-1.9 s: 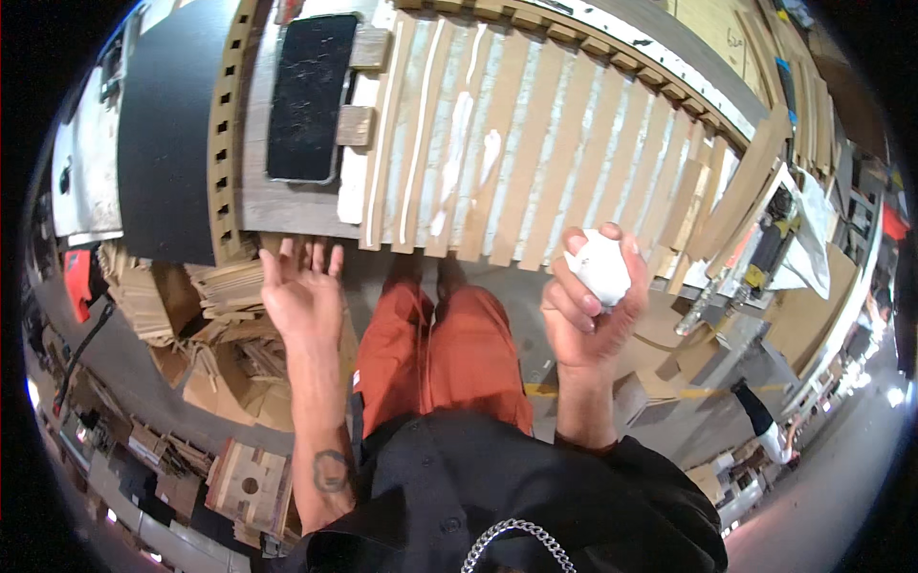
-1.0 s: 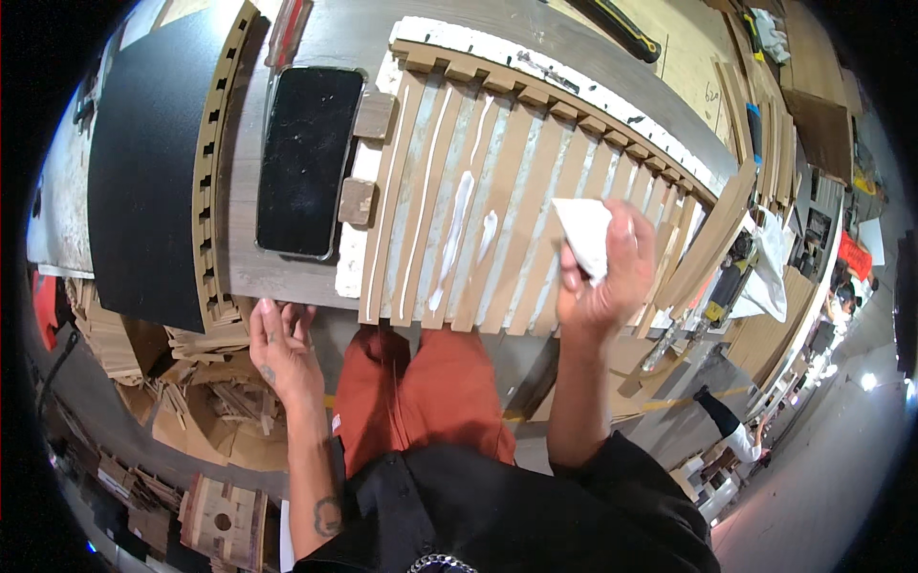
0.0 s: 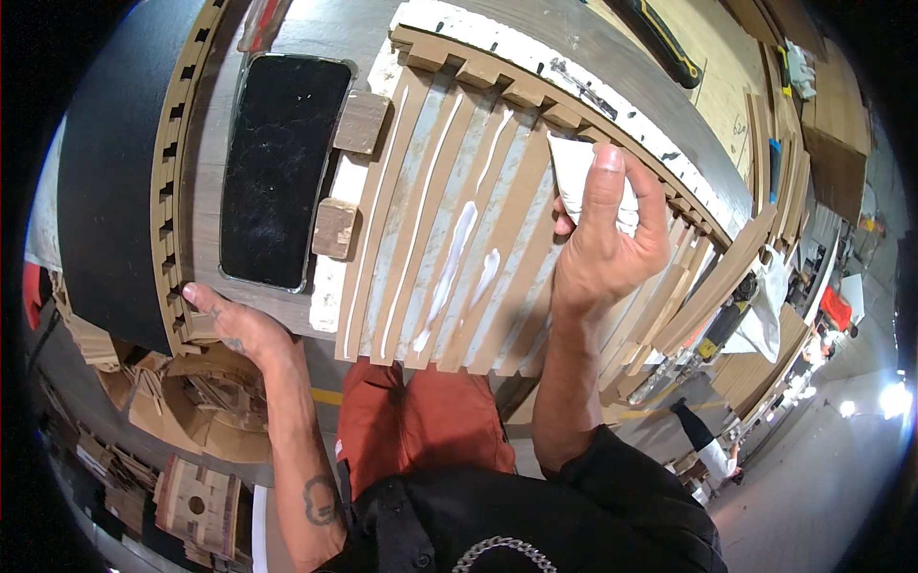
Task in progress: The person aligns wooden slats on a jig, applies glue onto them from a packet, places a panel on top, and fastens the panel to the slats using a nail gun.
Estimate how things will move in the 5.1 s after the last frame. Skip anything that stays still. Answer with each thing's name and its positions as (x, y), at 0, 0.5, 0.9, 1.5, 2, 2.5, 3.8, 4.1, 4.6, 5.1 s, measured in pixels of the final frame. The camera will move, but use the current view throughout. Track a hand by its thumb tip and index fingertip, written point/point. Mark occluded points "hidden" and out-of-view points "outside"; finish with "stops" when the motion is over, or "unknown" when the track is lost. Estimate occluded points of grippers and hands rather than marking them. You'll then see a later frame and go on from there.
white glue packet: (582, 178) (571, 211) (551, 254) (519, 323) (494, 374) (571, 339) (577, 266) (548, 322) (515, 387) (618, 259)
left hand: (185, 289)/(217, 277) (187, 286)/(220, 279) (185, 288)/(223, 274) (188, 279)/(245, 288) (184, 280)/(255, 292) (185, 284)/(233, 277) (187, 283)/(219, 279) (189, 277)/(222, 290) (186, 274)/(228, 286) (185, 283)/(218, 279)
right hand: (604, 158)/(602, 151) (591, 194)/(591, 186) (565, 238)/(568, 232) (531, 308)/(540, 300) (497, 359)/(506, 357) (577, 323)/(580, 321) (592, 252)/(596, 248) (564, 306)/(570, 303) (524, 372)/(531, 371) (638, 252)/(630, 247)

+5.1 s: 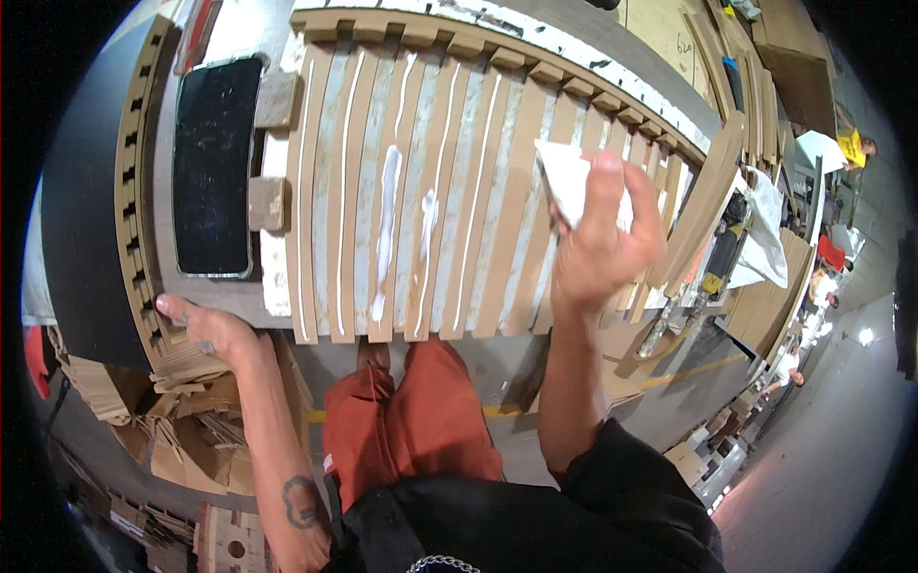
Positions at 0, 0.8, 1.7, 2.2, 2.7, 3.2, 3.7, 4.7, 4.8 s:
white glue packet: (574, 182) (574, 149) (525, 323) (559, 328) (602, 133) (594, 168) (569, 270) (620, 191) (624, 153)
right hand: (592, 167)/(585, 167) (594, 123)/(587, 133) (544, 304)/(545, 305) (570, 306)/(569, 308) (629, 109)/(608, 120) (618, 145)/(603, 155) (591, 248)/(584, 251) (645, 181)/(631, 186) (649, 139)/(634, 147)

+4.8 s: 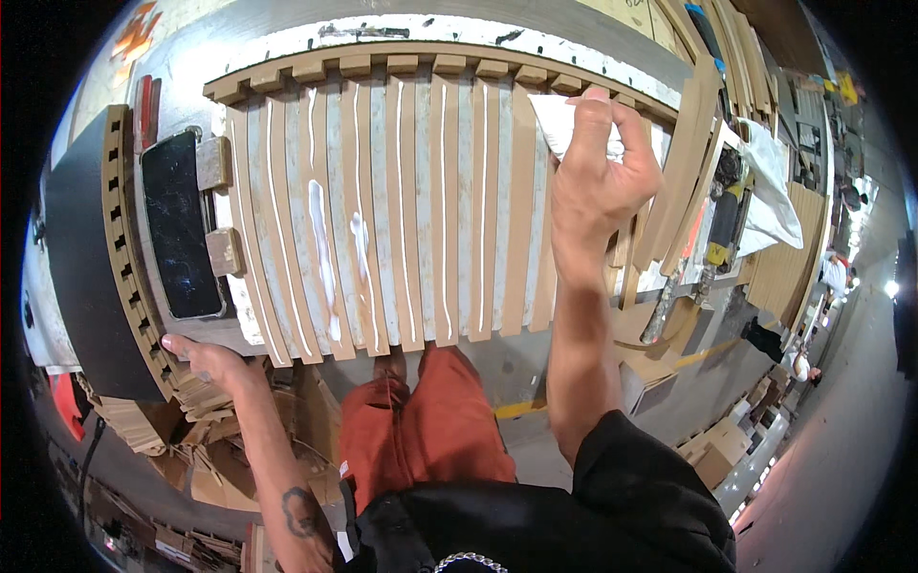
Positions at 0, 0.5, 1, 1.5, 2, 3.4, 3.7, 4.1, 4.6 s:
white glue packet: (567, 125) (558, 146) (555, 264) (541, 345) (593, 135) (589, 322) (628, 156) (614, 139) (607, 261)
left hand: (166, 338)/(195, 333) (162, 339)/(194, 337) (163, 332)/(189, 340) (161, 333)/(191, 338) (162, 335)/(186, 334) (162, 333)/(183, 318) (163, 339)/(185, 323) stops
right hand: (589, 103)/(578, 116) (586, 121)/(576, 134) (580, 242)/(572, 250) (562, 324)/(557, 330) (616, 116)/(605, 130) (614, 296)/(603, 302) (654, 141)/(636, 146) (640, 115)/(631, 124) (634, 243)/(620, 248)

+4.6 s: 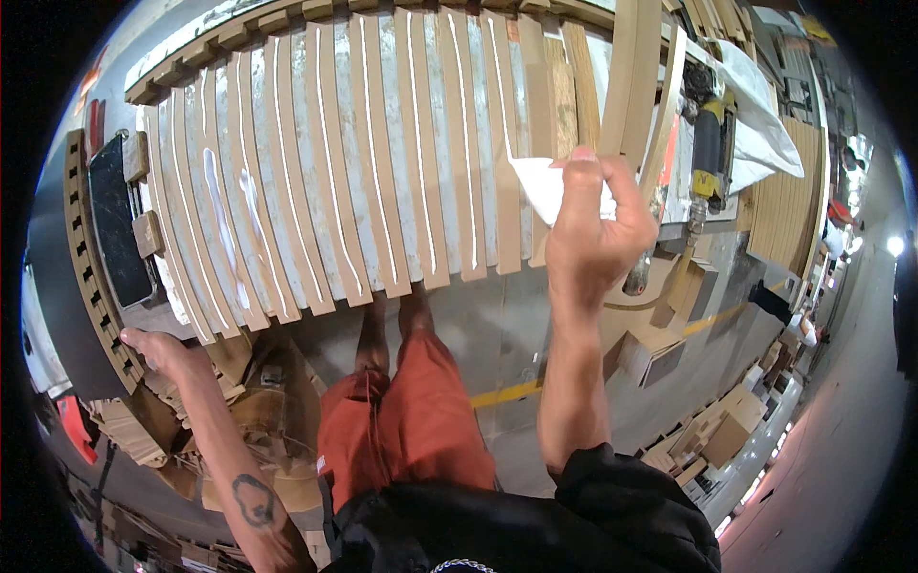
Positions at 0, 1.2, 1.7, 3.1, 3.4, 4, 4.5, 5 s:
white glue packet: (551, 188) (561, 23) (573, 83) (820, 373) hidden hidden (116, 91) (104, 96)
left hand: (124, 333)/(151, 327) (126, 341)/(154, 335) (125, 336)/(151, 326) (198, 413)/(234, 428) (241, 426)/(253, 418) (215, 426)/(227, 431) (204, 446)/(219, 455) (212, 406)/(216, 414)
right hand: (581, 159)/(567, 172) (586, 10)/(578, 30) (594, 69)/(590, 86) (818, 336)/(730, 225) unknown

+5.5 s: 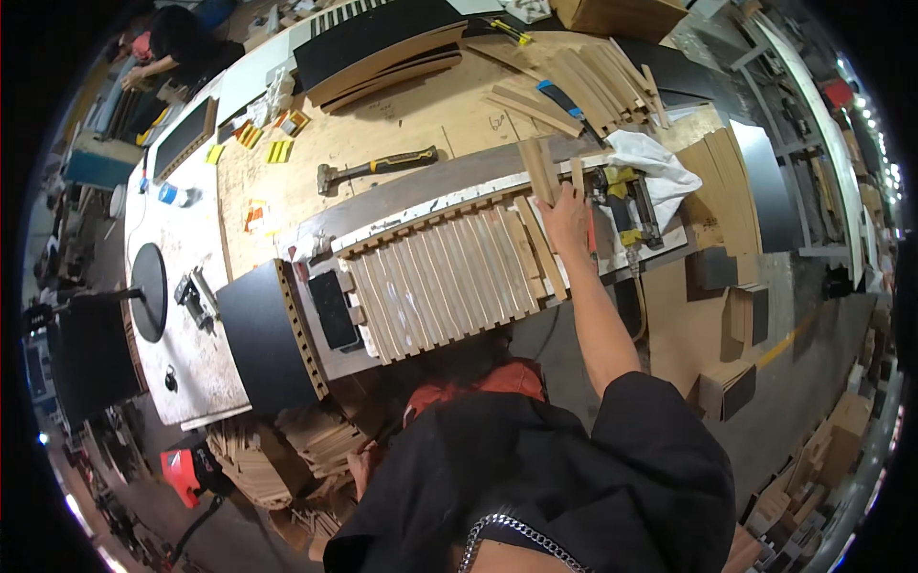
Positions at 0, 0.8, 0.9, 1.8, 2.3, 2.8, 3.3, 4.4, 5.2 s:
black rectangular panel: (766, 183) (766, 183) (766, 183) (778, 163) (611, 184) (507, 250) (519, 292) (503, 275) (440, 293)
left hand: (367, 444)/(371, 441) (381, 308)/(376, 302) (395, 295)/(389, 288) (408, 357)/(398, 341) (416, 179)/(465, 203) (277, 274)/(313, 250) (314, 318)/(330, 293) (289, 423)/(334, 365) (280, 392)/(299, 368)
right hand: (535, 205)/(565, 189) (701, 220)/(725, 219) (723, 227)/(748, 227) (784, 202)/(788, 201) (731, 275)/(711, 256) (665, 287)/(649, 271) (747, 289)/(699, 262) (697, 259)/(670, 242) (613, 240)/(589, 205)

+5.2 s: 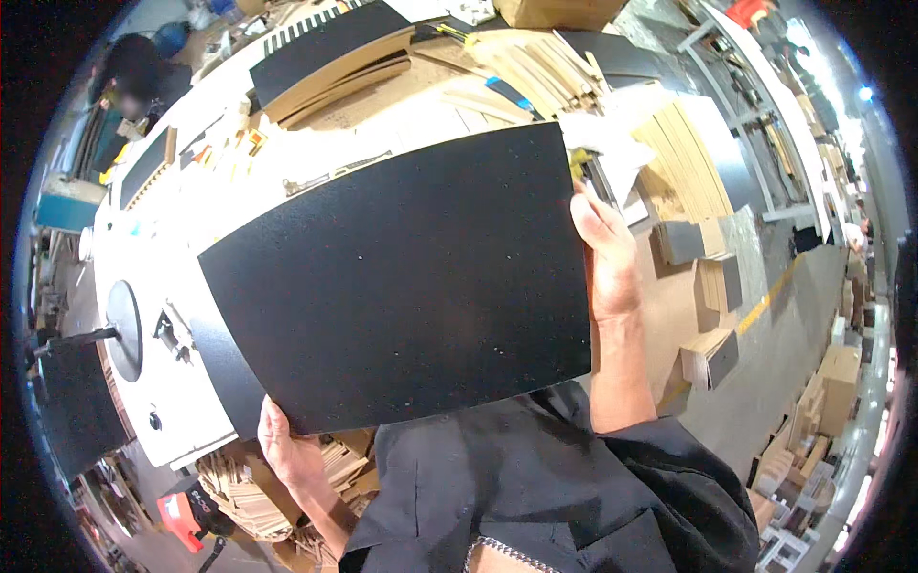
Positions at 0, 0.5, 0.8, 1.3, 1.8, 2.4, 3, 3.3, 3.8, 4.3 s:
black rectangular panel: (413, 284) (337, 278) (406, 350) (409, 326) (381, 337) (374, 365) (416, 344) (430, 330) stops
left hand: (265, 408)/(280, 382) (245, 385)/(255, 370) (270, 362)/(258, 321) (316, 373)/(323, 362) (290, 393)/(278, 373) (266, 399)/(266, 376) (265, 400)/(264, 378) (276, 394)/(276, 371) (260, 402)/(257, 378) (260, 397)/(256, 374)
right hand: (577, 204)/(549, 176) (648, 176)/(575, 168) (568, 187)/(514, 180) (529, 279)/(535, 251) (523, 300)/(531, 276) (556, 298)/(548, 280) (550, 309)/(541, 287) (556, 310)/(547, 279) (553, 388)/(543, 291) (567, 320)/(552, 319)

